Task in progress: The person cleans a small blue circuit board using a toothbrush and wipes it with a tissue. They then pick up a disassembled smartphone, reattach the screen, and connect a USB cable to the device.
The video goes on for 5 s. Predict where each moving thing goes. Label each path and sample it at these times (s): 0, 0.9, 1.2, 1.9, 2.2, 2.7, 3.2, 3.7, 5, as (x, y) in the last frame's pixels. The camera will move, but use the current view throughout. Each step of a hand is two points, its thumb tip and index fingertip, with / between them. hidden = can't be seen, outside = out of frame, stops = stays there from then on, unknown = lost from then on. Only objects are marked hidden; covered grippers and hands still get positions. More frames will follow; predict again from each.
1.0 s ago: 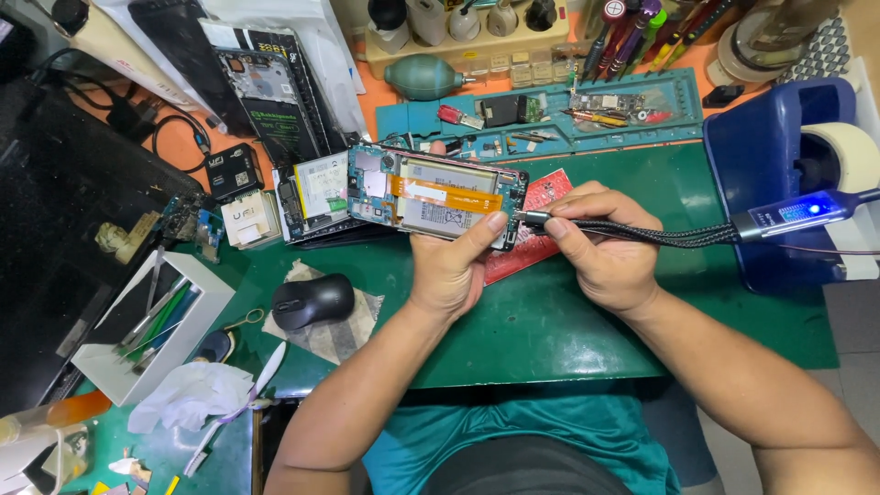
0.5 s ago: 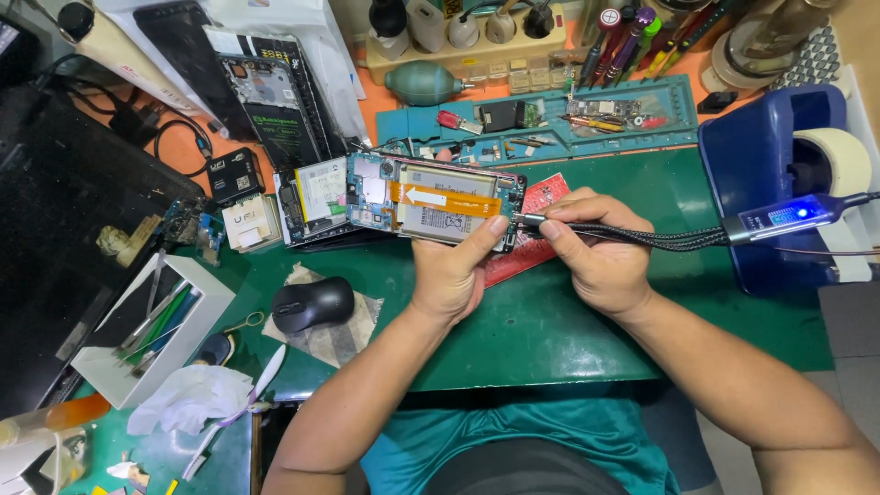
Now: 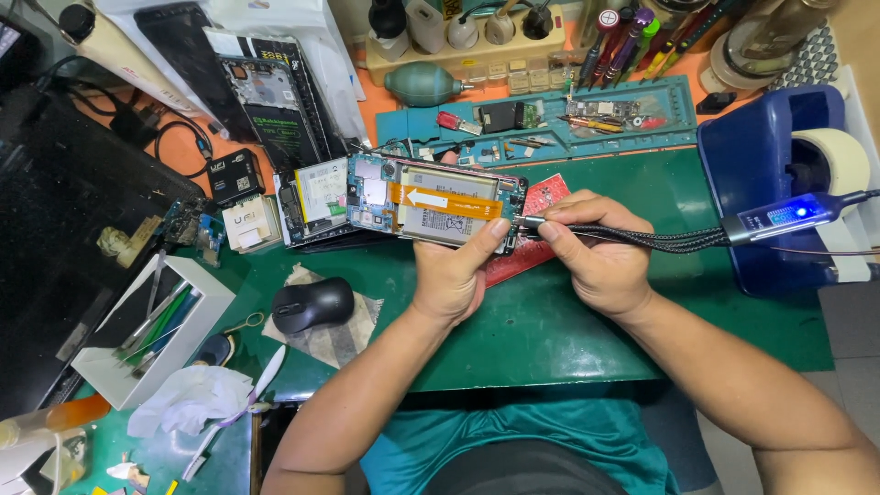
disassembled smartphone with orange flex cable: (436, 203) (440, 203) (439, 203) (440, 204) (441, 204) (464, 204) (470, 204) (487, 224) (519, 202)
braided multi-head USB cable with blue-lit meter: (722, 235) (724, 236) (725, 236) (723, 237) (722, 237) (741, 254) (750, 252) (777, 224) (812, 216)
thin red and black wire lead: (811, 252) (818, 247) (819, 247) (819, 248) (825, 248) (814, 268) (817, 265) (831, 236) hidden
left hand: (507, 222)/(449, 161) (512, 227)/(460, 162) (512, 230)/(454, 162) (514, 230)/(457, 161) (512, 232)/(455, 161) (475, 228)/(472, 177) (479, 242)/(488, 187) (515, 309)/(493, 201) (472, 234)/(445, 216)
right hand: (543, 224)/(553, 218) (536, 235)/(547, 215) (534, 237)/(545, 217) (527, 241)/(539, 219) (525, 244)/(538, 217) (539, 248)/(555, 193) (541, 254)/(549, 212) (574, 260)/(585, 214) (610, 231)/(627, 177)

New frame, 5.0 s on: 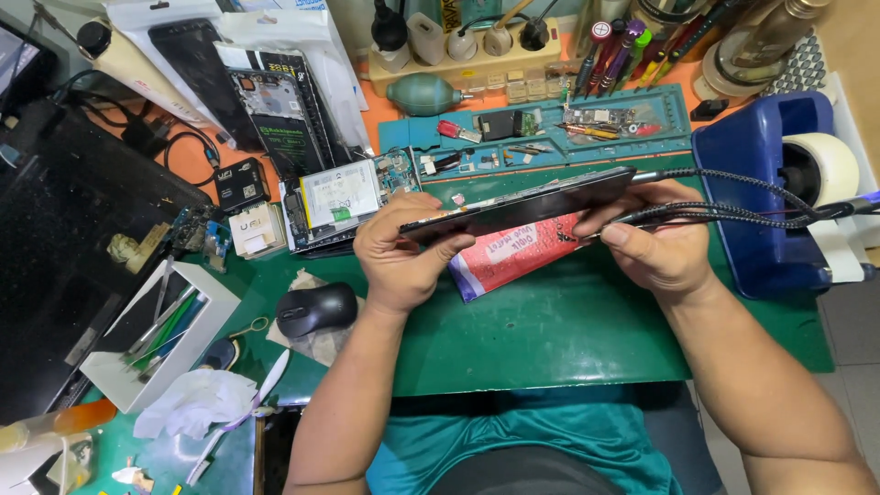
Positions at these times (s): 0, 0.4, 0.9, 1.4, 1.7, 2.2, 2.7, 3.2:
disassembled smartphone with orange flex cable: (517, 206) (513, 201) (505, 191) (537, 233) (527, 231) (528, 260) (525, 269) (524, 271)
braided multi-head USB cable with blue-lit meter: (800, 217) (804, 212) (815, 194) (793, 225) (782, 216) (748, 252) (736, 265) (736, 265)
thin red and black wire lead: hidden hidden (768, 211) (779, 273) (788, 320) (806, 426) (654, 371) (651, 367)
left hand: (472, 237)/(445, 220) (470, 232)/(441, 222) (460, 220)/(438, 203) (484, 255)/(466, 241) (461, 259)/(463, 252) (472, 278)/(482, 273) (475, 287)/(486, 279) (484, 285)/(487, 281)
right hand: (606, 234)/(621, 181) (609, 235)/(612, 183) (609, 234)/(608, 172) (627, 239)/(619, 175) (604, 248)/(604, 164) (659, 491)/(615, 420) (523, 319)/(509, 279) (525, 304)/(504, 282)

